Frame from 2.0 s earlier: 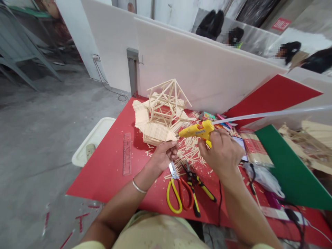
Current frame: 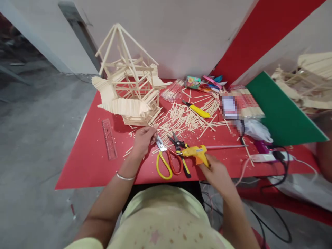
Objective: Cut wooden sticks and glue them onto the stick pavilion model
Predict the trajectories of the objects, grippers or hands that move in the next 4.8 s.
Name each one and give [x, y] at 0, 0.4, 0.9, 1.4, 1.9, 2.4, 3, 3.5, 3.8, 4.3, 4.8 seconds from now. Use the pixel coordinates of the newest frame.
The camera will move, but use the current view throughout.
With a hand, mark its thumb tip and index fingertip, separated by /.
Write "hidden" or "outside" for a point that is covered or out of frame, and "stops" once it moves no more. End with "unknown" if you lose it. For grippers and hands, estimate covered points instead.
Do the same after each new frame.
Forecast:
left hand: [159, 126]/[156, 135] [170, 128]/[168, 130] [172, 130]/[170, 130] [171, 131]/[169, 131] [167, 127]/[165, 135] [162, 127]/[162, 126] [157, 126]/[157, 125] [157, 127]/[156, 126] [156, 126]/[155, 126] stops
right hand: [201, 161]/[201, 161] [207, 162]/[204, 155] [204, 137]/[205, 138] [202, 129]/[204, 130] [192, 127]/[192, 128] [167, 141]/[165, 141] [153, 149]/[149, 149] [150, 148]/[150, 150] stops

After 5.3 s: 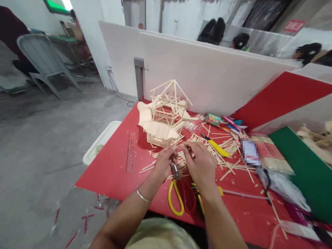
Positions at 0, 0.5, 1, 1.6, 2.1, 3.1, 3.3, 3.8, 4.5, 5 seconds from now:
left hand: [176, 147]/[178, 150] [171, 136]/[175, 141] [174, 135]/[175, 140] [174, 136]/[175, 140] [173, 136]/[175, 140] [175, 138]/[175, 143] [175, 139]/[176, 142] [163, 144]/[162, 149] [157, 146]/[156, 153] [172, 140]/[175, 143]
right hand: [184, 147]/[183, 143] [179, 139]/[180, 135] [179, 138]/[179, 136] [180, 138]/[178, 136] [179, 138]/[178, 136] [179, 140]/[177, 131] [181, 140]/[179, 132] [190, 150]/[194, 158] [186, 158]/[187, 162] [189, 156]/[187, 156]

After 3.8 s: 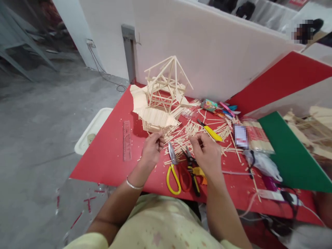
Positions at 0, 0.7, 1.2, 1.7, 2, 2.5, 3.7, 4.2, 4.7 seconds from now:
left hand: [163, 132]/[161, 137] [155, 133]/[154, 141] [172, 128]/[175, 131] [172, 136]/[170, 141] [164, 138]/[164, 138] [166, 135]/[168, 135] [164, 134]/[165, 138] [154, 131]/[155, 137] [164, 148]/[165, 151]
right hand: [191, 138]/[194, 144] [186, 145]/[186, 148] [190, 143]/[187, 143] [193, 147]/[189, 146] [187, 150]/[185, 150] [190, 150]/[186, 148] [170, 145]/[167, 143] [185, 148]/[181, 146] [187, 151]/[184, 150]

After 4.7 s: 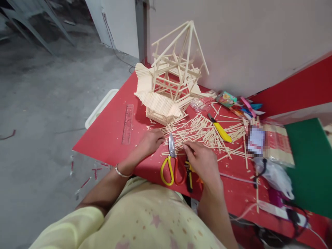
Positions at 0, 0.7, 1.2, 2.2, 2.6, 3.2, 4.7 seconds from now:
yellow hot glue gun: [196, 173] [196, 173] [196, 173] [196, 173] [204, 172] [206, 168] [205, 169]
left hand: [163, 138]/[164, 142] [162, 131]/[163, 132] [173, 136]/[179, 134] [184, 136]/[188, 135] [193, 137]/[194, 137] [203, 135]/[202, 137] [183, 147]/[180, 145]
right hand: [186, 146]/[184, 145] [191, 147]/[188, 145] [197, 149]/[194, 146] [211, 181]/[212, 178] [210, 185]/[211, 179] [211, 181]/[212, 173] [182, 181]/[180, 175]

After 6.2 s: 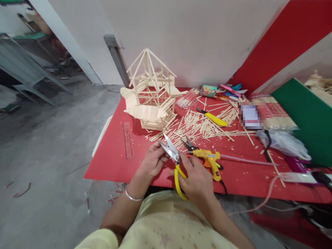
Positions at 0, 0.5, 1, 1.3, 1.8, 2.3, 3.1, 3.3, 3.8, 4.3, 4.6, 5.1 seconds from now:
scissors with yellow and red handles: [178, 162] [179, 161] [180, 162] [179, 162] [179, 163] [178, 165] [179, 166] [179, 166] [182, 160] [185, 156] [183, 155] [182, 156]
short wooden stick piece: [162, 145] [162, 145] [161, 147] [161, 147] [161, 147] [163, 147] [162, 150] [162, 150] [162, 143] [167, 139] [165, 137] [164, 138]
left hand: [168, 145]/[166, 147] [170, 148]/[169, 150] [165, 150]/[169, 150] [163, 151]/[168, 153] [166, 150]/[168, 152] [164, 150]/[167, 156] [166, 153]/[167, 153] [167, 153]/[167, 155] [168, 150]/[168, 150] [171, 143]/[171, 144] [168, 141]/[168, 141] [167, 142]/[167, 143]
right hand: [177, 169]/[180, 152] [177, 169]/[181, 153] [178, 169]/[181, 153] [177, 169]/[181, 154] [177, 171]/[181, 156] [176, 172]/[179, 158] [176, 173]/[180, 158] [177, 173]/[180, 158] [179, 170]/[183, 153] [182, 165]/[186, 149] [180, 163]/[183, 147] [179, 164]/[182, 148]

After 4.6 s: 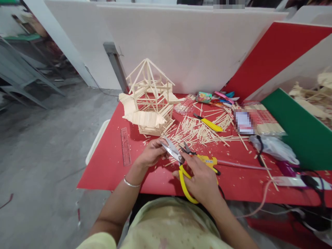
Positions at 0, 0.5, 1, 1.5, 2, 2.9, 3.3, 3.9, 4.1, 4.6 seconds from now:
scissors with yellow and red handles: [181, 161] [180, 162] [181, 162] [180, 160] [180, 160] [180, 143] [180, 145] stops
short wooden stick piece: [163, 144] [163, 145] [162, 144] [164, 148] [164, 149] [169, 147] [171, 147] stops
right hand: [178, 170]/[182, 153] [178, 171]/[180, 154] [180, 169]/[182, 154] [179, 168]/[182, 152] [179, 167]/[182, 153] [172, 149]/[175, 135] [173, 149]/[176, 137] stops

